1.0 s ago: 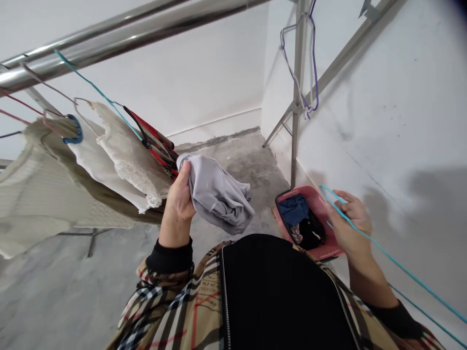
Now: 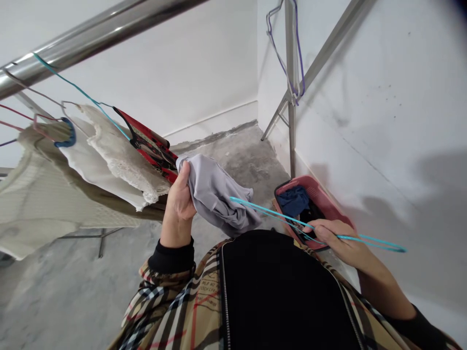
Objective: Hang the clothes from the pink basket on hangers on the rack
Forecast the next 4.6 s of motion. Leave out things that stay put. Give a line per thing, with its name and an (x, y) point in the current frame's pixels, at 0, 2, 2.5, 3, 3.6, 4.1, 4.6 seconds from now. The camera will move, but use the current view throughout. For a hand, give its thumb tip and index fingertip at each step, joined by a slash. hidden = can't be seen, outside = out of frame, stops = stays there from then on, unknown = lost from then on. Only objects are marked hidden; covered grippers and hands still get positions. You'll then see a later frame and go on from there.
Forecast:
light gray shirt: (217, 196) (240, 194) (238, 195) (249, 186) (248, 177) (250, 183) (245, 192)
teal hanger: (314, 226) (316, 180) (258, 176) (233, 175) (226, 162) (237, 157) (246, 173)
left hand: (187, 159)/(201, 163) (225, 189)/(225, 198) unknown

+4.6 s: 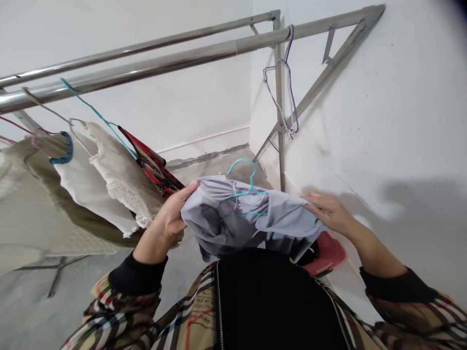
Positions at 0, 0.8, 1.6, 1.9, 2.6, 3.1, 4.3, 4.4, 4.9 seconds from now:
light gray shirt: (248, 216) (275, 225) (271, 238) (270, 235) (265, 221) (267, 226) (260, 196) (266, 192) (265, 183)
teal hanger: (250, 197) (259, 212) (254, 227) (256, 221) (257, 203) (243, 211) (222, 189) (225, 188) (236, 199)
left hand: (202, 183)/(209, 195) (224, 221)/(240, 215) (222, 197)/(222, 211) (227, 225)/(227, 213) (213, 201)/(210, 189) (213, 217)/(217, 211) (205, 202)/(204, 194) (206, 203)/(206, 196) (215, 208)/(217, 202)
right hand: (306, 207)/(295, 205) (320, 217)/(307, 215) (319, 228)/(305, 225) (320, 224)/(307, 220) (313, 215)/(302, 211) (313, 222)/(301, 202) (320, 167)/(307, 164) (330, 149)/(314, 148) (313, 109)/(286, 115)

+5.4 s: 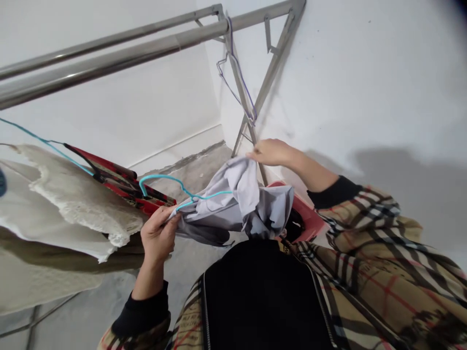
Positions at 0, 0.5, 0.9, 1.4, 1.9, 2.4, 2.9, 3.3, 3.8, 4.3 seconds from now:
light gray shirt: (233, 199) (239, 211) (244, 195) (250, 190) (245, 194) (234, 190) (185, 174) (166, 175) (151, 179) (151, 179)
teal hanger: (197, 201) (211, 192) (232, 162) (228, 155) (223, 174) (206, 154) (107, 113) (97, 127) hidden hidden
left hand: (180, 214)/(183, 208) (185, 207)/(178, 193) (158, 193)/(137, 179) (160, 192)/(153, 185) (155, 175)/(158, 176) (183, 186)/(176, 181) (189, 204)/(188, 199) (205, 214)/(205, 211) (241, 218)/(238, 218) (257, 222)/(252, 224)
right hand: (241, 155)/(254, 160) (263, 189)/(252, 186) (283, 183)/(273, 176) (284, 178)/(274, 169) (271, 193)/(263, 189) (246, 174)/(240, 168) (142, 136)/(134, 129) (131, 174)/(126, 158) (260, 222)/(257, 221) (275, 209)/(276, 207)

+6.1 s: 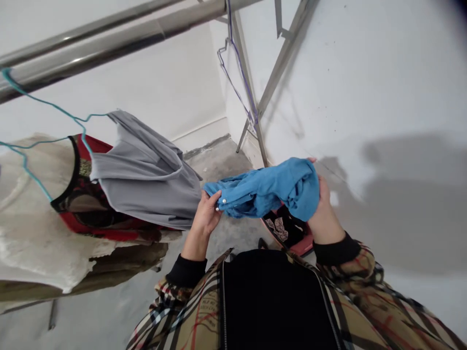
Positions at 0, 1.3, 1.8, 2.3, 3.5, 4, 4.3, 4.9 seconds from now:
blue ruffled garment: (266, 190) (237, 220) (256, 204) (233, 234) (226, 241) stops
purple hanger: (239, 78) (239, 78) (239, 78) (239, 78) (237, 78) (271, 56) (260, 66) (260, 66)
left hand: (223, 191)/(216, 184) (215, 220)/(216, 208) (214, 246)/(226, 242) (203, 220)/(218, 223) (193, 229)/(204, 243) (196, 228)/(212, 237) (196, 228)/(214, 235) (186, 225)/(208, 227)
right hand: (301, 164)/(294, 162) (242, 214)/(240, 212) unknown

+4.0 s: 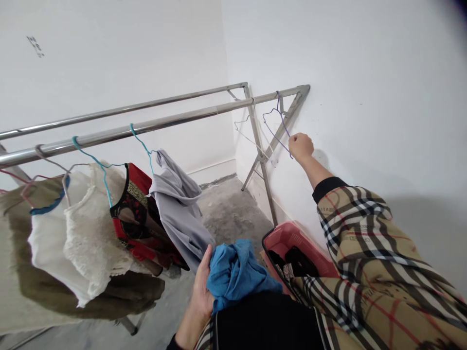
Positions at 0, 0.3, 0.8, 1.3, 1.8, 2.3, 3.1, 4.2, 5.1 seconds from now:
blue ruffled garment: (237, 272) (239, 272) (233, 270) (240, 264) (250, 246) (247, 246) (226, 246) (250, 234) (249, 257)
white hanger: (250, 133) (250, 133) (255, 143) (245, 228) (274, 204) (260, 201) (287, 234) (291, 234) (286, 265)
left hand: (217, 246)/(232, 254) (217, 246)/(235, 252) (206, 244)/(228, 246) (219, 234)/(236, 244) (241, 272)/(244, 251) (249, 262)/(247, 239) (216, 226)/(223, 229) (218, 250)/(224, 243) (230, 251)/(233, 246)
right hand: (291, 137)/(290, 139) (265, 143)/(267, 137) (261, 171)/(261, 175) (241, 234)/(241, 234) (268, 223)/(275, 226) (259, 230)/(266, 233) (299, 235)/(294, 245) (278, 222)/(285, 237) unknown

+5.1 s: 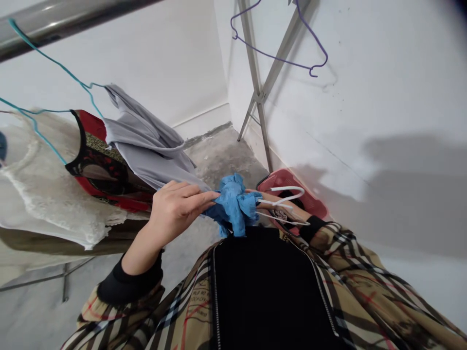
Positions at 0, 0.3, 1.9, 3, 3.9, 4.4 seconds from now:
blue ruffled garment: (233, 205) (222, 203) (239, 190) (232, 193) (242, 196) (245, 192)
white hanger: (274, 209) (253, 204) (211, 173) (253, 169) (249, 176) (242, 160)
left hand: (212, 201)/(217, 196) (191, 206)/(199, 198) (186, 198)/(188, 193) (134, 190)/(135, 186) (189, 179)/(189, 182) (204, 174)/(195, 157)

